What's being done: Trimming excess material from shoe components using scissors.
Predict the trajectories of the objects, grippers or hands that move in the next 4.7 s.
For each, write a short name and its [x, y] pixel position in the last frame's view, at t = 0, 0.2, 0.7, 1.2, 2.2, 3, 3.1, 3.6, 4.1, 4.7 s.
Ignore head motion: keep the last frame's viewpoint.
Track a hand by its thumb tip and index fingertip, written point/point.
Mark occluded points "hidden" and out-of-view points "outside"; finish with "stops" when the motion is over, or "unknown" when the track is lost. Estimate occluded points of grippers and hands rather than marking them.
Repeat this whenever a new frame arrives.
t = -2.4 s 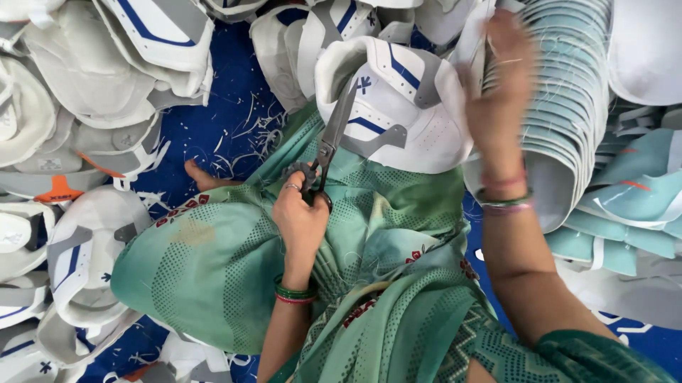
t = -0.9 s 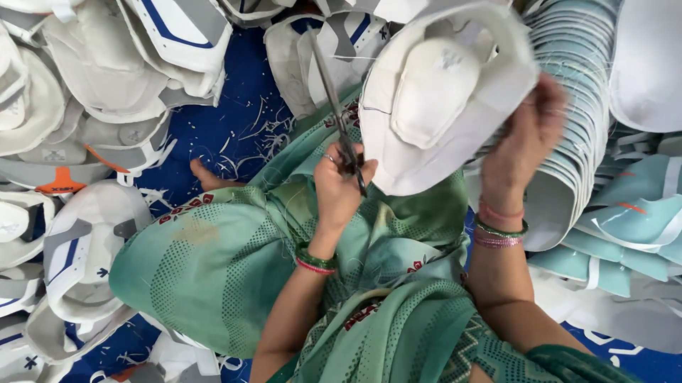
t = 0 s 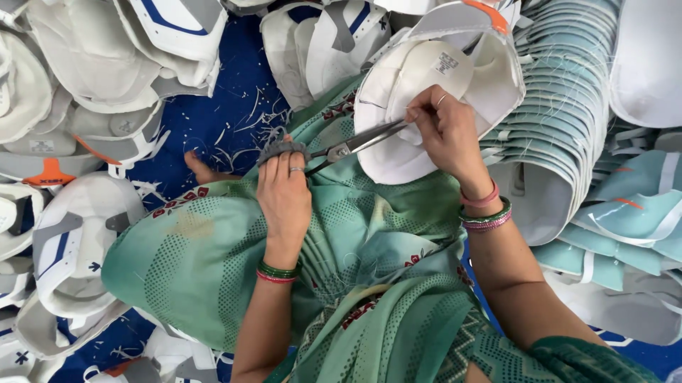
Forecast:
large metal scissors: [337, 152] [340, 153] [343, 165] [314, 136] [339, 118] [320, 108] [335, 103] [301, 111] [287, 144] [359, 209]
white shoe upper with grey and blue trim: [439, 94] [440, 94] [438, 98] [437, 98] [439, 101] [439, 101] [437, 103] [427, 109] [423, 109] [450, 92]
left hand: [297, 172]/[297, 149] [298, 174]/[299, 156] [303, 189]/[302, 162] [319, 171]/[307, 152] [358, 157]/[346, 144] [328, 153]/[318, 131] [368, 148]/[346, 125] [357, 157]/[342, 141] [337, 179]/[322, 168] [339, 245]/[337, 211]
right hand: [415, 109]/[416, 110] [428, 119]/[426, 115] [425, 120]/[425, 117] [413, 147]/[417, 144] [420, 76]/[421, 76] [409, 109]/[410, 109] [392, 169]/[392, 167] [488, 145]/[464, 144] [485, 112]/[418, 128] [465, 138]/[461, 123]

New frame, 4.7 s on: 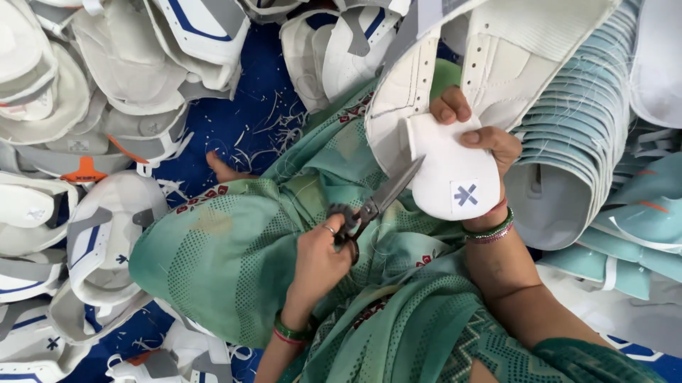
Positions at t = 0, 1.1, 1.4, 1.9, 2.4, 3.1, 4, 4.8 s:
large metal scissors: [370, 210] [318, 186] [311, 189] [307, 182] [264, 186] [221, 210] [416, 170] [406, 185]
white shoe upper with grey and blue trim: [458, 96] [456, 84] [458, 86] [458, 87] [440, 78] [361, 111] [424, 129] [440, 128]
left hand: [349, 245]/[348, 211] [286, 215]/[283, 191] [284, 220]/[278, 195] [266, 214]/[263, 190] [303, 211]/[298, 197] [313, 193]/[291, 181] [430, 198]/[416, 177] [379, 231]/[394, 233]
right hand: [473, 140]/[469, 125] [492, 117]/[467, 102] [494, 121]/[469, 108] [491, 128]/[469, 113] [459, 131]/[431, 95] [391, 151]/[377, 120] [441, 123]/[445, 118] [459, 125]/[459, 128]

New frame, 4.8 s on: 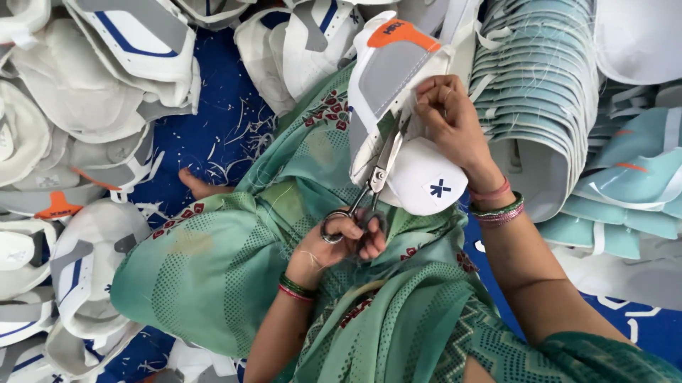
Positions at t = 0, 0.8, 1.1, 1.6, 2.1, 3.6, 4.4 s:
large metal scissors: [377, 179] [315, 204] [218, 165] [206, 183] [274, 151] [383, 190] [384, 190]
white shoe upper with grey and blue trim: [403, 115] [387, 106] [344, 103] [336, 115] [366, 104] [372, 101] [373, 97]
left hand: [356, 230]/[371, 229] [352, 219]/[331, 205] [278, 206]/[277, 181] [288, 204]/[278, 176] [342, 183]/[333, 158] [377, 264]/[391, 242] [382, 256]/[388, 244]
right hand: [422, 109]/[422, 112] [435, 101]/[430, 98] [408, 122]/[400, 117] [433, 110]/[437, 81] [397, 138]/[391, 107] [425, 99]/[431, 100] [434, 99]/[433, 102]

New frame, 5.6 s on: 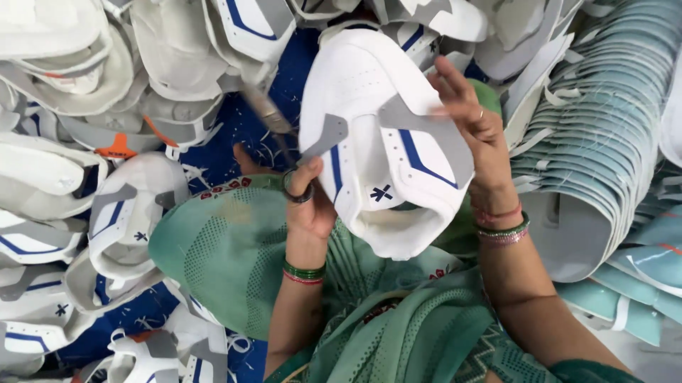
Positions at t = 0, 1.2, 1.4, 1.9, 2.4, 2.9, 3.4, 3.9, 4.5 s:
large metal scissors: [279, 130] [155, 185] outside [195, 190] [315, 140] [369, 128] [356, 156] [376, 177] [401, 184]
white shoe upper with grey and blue trim: [384, 144] [282, 163] outside hidden hidden hidden hidden hidden hidden
white shoe upper with grey and blue trim: [533, 90] hidden hidden [606, 88] [590, 73] [471, 133] [466, 125] [464, 123] [454, 120]
left hand: [314, 163]/[330, 139] [233, 203]/[213, 207] outside [266, 186]/[247, 179] [366, 175]/[355, 160] [405, 155]/[380, 133] [378, 180]/[366, 169] [372, 210]/[368, 187] [362, 204]/[365, 182]
right hand: [437, 139]/[435, 118] [454, 121]/[451, 104] [513, 113]/[526, 95] [578, 96]/[662, 97] [577, 84]/[575, 92] [470, 177]/[454, 168] [482, 144]/[490, 123] [551, 122]/[550, 122] [480, 145]/[484, 146]

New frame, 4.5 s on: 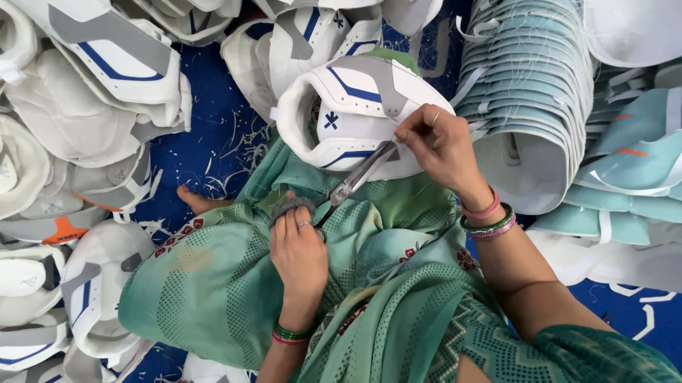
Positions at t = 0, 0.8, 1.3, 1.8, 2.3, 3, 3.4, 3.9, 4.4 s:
large metal scissors: [341, 193] [290, 201] [307, 147] [295, 140] [309, 169] [279, 124] [308, 131] [288, 159] [285, 155]
white shoe upper with grey and blue trim: [364, 117] [370, 120] [421, 91] [386, 93] [399, 96] [394, 99] [405, 101] [365, 108] [361, 102]
left hand: [309, 226]/[303, 204] [293, 233]/[283, 224] [354, 178]/[336, 171] [334, 163]/[320, 158] [280, 194]/[269, 173] [328, 154]/[294, 133] [344, 152]/[328, 148] [338, 171]/[322, 169] [342, 182]/[326, 170]
right hand: [402, 131]/[405, 131] [364, 163]/[362, 132] [480, 103]/[456, 74] [394, 135]/[389, 126] [384, 117]/[381, 115] [390, 216]/[380, 213] [431, 111]/[425, 89] [533, 51]/[544, 30] [431, 120]/[402, 80]

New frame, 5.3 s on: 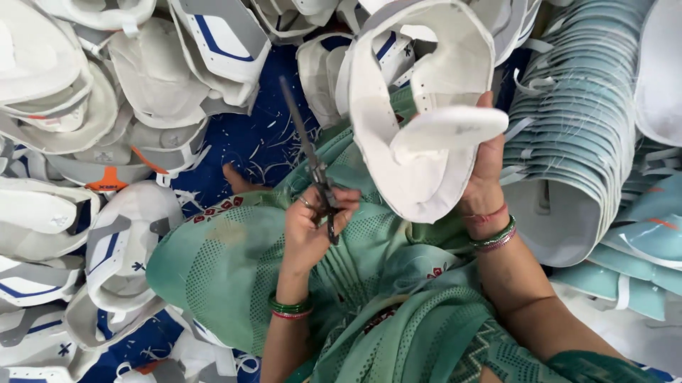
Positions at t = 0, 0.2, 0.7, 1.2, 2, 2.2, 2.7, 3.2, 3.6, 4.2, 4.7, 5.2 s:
large metal scissors: [319, 176] [315, 173] [368, 193] [318, 178] [76, 273] [8, 299] [115, 189] [107, 196] [253, 158] [357, 156] [356, 168] [365, 176]
white shoe upper with grey and blue trim: [423, 109] [448, 92] [478, 90] [458, 59] hidden hidden hidden hidden hidden hidden hidden hidden
white shoe upper with grey and blue trim: [378, 59] [378, 59] [378, 59] [378, 59] [378, 59] [367, 59] [354, 62] [400, 22] [415, 107] [410, 104] [409, 110] [411, 115]
left hand: [349, 213]/[345, 196] [346, 217]/[341, 194] [372, 231]/[369, 204] [351, 227]/[355, 211] [112, 234]/[84, 238] [96, 221]/[75, 228] [190, 192]/[168, 186] [181, 191]/[158, 187] [268, 179]/[260, 173] [329, 185]/[325, 163] [322, 194]/[322, 172] [326, 200]/[327, 175]
right hand: [489, 101]/[435, 90] [498, 100]/[463, 81] [520, 93]/[455, 82] [488, 102]/[467, 71] [400, 79]/[397, 69] [364, 67]/[373, 53] [376, 32]/[376, 43] [399, 14]/[411, 5] [452, 115]/[454, 100] [438, 149]/[427, 130] [445, 139]/[445, 134] [508, 109]/[512, 110]

